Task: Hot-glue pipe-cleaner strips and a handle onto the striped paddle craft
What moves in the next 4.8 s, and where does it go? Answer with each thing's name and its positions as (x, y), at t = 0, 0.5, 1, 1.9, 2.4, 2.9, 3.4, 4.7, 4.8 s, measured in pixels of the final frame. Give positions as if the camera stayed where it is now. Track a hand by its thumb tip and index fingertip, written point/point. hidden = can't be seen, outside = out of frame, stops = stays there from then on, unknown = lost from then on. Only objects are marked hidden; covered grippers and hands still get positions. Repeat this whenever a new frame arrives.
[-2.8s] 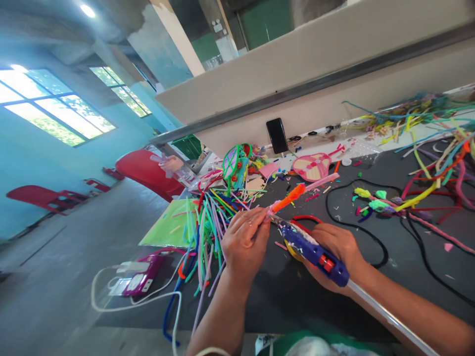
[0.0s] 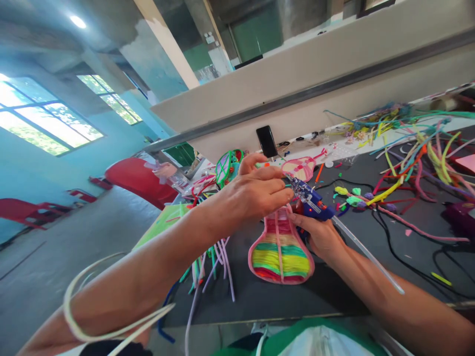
blue hot glue gun: (311, 202) (308, 203) (306, 204) (301, 204) (302, 205) (302, 204) (301, 205) (294, 205) (294, 206)
left hand: (283, 197)/(289, 203) (260, 205)/(272, 203) (257, 211)/(267, 210) (256, 212)/(263, 211) (258, 218)/(264, 215) (261, 220)/(267, 217) (262, 218)/(263, 218) (268, 215)/(263, 217) (267, 216)/(262, 218)

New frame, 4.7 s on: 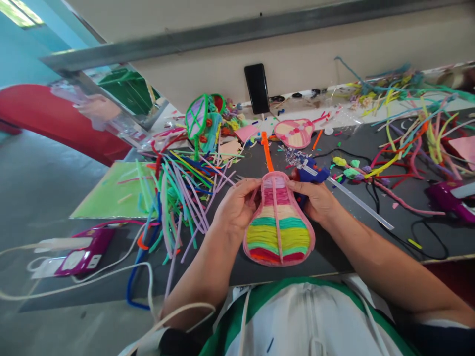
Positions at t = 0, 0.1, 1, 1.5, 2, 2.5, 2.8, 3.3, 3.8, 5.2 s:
striped pipe-cleaner paddle craft with orange handle: (278, 221) (279, 222) (275, 220) (285, 234) (288, 236) (272, 223) (262, 214) (257, 211) (259, 210) (261, 214)
blue hot glue gun: (307, 172) (308, 173) (308, 174) (312, 167) (310, 172) (320, 163) (324, 177) (337, 186) (347, 196) (347, 196)
left hand: (264, 182)/(257, 185) (262, 183)/(256, 186) (258, 183)/(255, 180) (274, 191)/(265, 196) (279, 194)/(272, 196) (254, 182)/(249, 184) (243, 179)/(240, 177) (237, 179)/(233, 177) (238, 178)/(234, 177) unknown
right hand: (290, 183)/(295, 177) (289, 184)/(293, 177) (294, 179)/(294, 177) (300, 173)/(300, 170) (297, 185)/(296, 179) (305, 170)/(308, 169) (330, 188)/(328, 180) (351, 197)/(345, 189) (292, 226)/(294, 232) (291, 229)/(288, 226)

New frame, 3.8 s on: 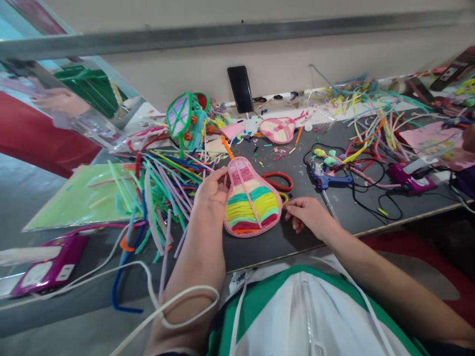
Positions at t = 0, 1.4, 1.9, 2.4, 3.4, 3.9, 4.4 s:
striped pipe-cleaner paddle craft with orange handle: (250, 200) (255, 196) (253, 196) (251, 196) (252, 198) (252, 197) (232, 204)
blue hot glue gun: (327, 179) (327, 179) (327, 179) (327, 179) (322, 176) (335, 137) (299, 149)
right hand: (283, 208)/(285, 213) (283, 205)/(280, 206) (283, 203)/(278, 201) (280, 206)/(275, 203) (336, 184)/(326, 169) (323, 153)/(323, 142) (286, 160)/(283, 159)

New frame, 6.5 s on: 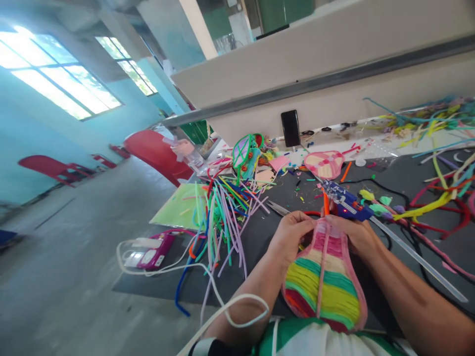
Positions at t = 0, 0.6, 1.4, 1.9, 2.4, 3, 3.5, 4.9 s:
striped pipe-cleaner paddle craft with orange handle: (324, 276) (322, 271) (326, 259) (322, 256) (279, 235) stops
blue hot glue gun: (346, 201) (342, 204) (364, 196) (358, 197) (356, 204) (330, 222) (333, 224) (334, 226)
left hand: (319, 221)/(312, 225) (315, 222)/(310, 226) (313, 226)/(316, 222) (319, 235)/(320, 233) (285, 213)/(281, 213) (285, 215)/(285, 220) stops

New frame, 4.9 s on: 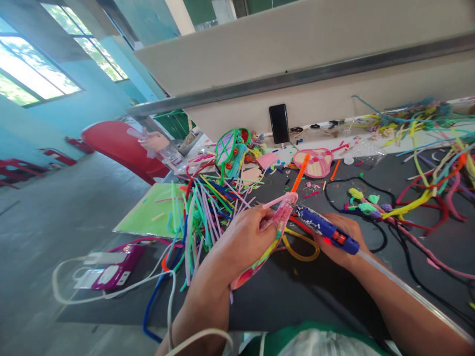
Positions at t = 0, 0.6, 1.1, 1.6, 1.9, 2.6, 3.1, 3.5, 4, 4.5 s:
blue hot glue gun: (327, 229) (322, 232) (322, 232) (318, 234) (312, 240) (311, 241) (314, 239) (317, 235) (319, 232) (323, 228)
left hand: (275, 223)/(276, 225) (277, 222)/(277, 226) (270, 235)/(276, 224) (271, 227)/(274, 220) (272, 223)/(276, 218) (274, 225)/(277, 220) (274, 226)/(277, 219) (273, 229)/(277, 220) stops
right hand: (315, 232)/(320, 238) (312, 237)/(318, 242) (312, 235)/(318, 242) (308, 240)/(311, 244) (303, 248)/(311, 249) (304, 247)/(312, 248) (308, 246)/(314, 245) (312, 242)/(318, 245) (313, 238)/(320, 243) (315, 233)/(320, 238)

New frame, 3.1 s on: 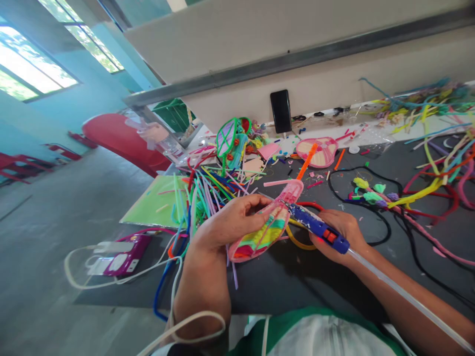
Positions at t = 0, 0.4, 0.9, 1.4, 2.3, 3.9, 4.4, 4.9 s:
striped pipe-cleaner paddle craft with orange handle: (266, 224) (265, 224) (266, 225) (266, 224) (267, 224) (290, 232) (314, 235) (311, 234)
blue hot glue gun: (318, 227) (321, 223) (323, 221) (327, 217) (328, 217) hidden hidden (363, 199)
left hand: (277, 215)/(279, 209) (275, 218)/(280, 209) (273, 220)/(281, 210) (272, 219)/(279, 208) (272, 220)/(280, 210) (280, 217)/(286, 210) (299, 218)/(299, 205) (288, 197)/(290, 195)
right hand: (311, 235)/(318, 234) (315, 231)/(321, 234) (317, 227)/(324, 232) (318, 222)/(324, 227) (320, 222)/(326, 228) unknown

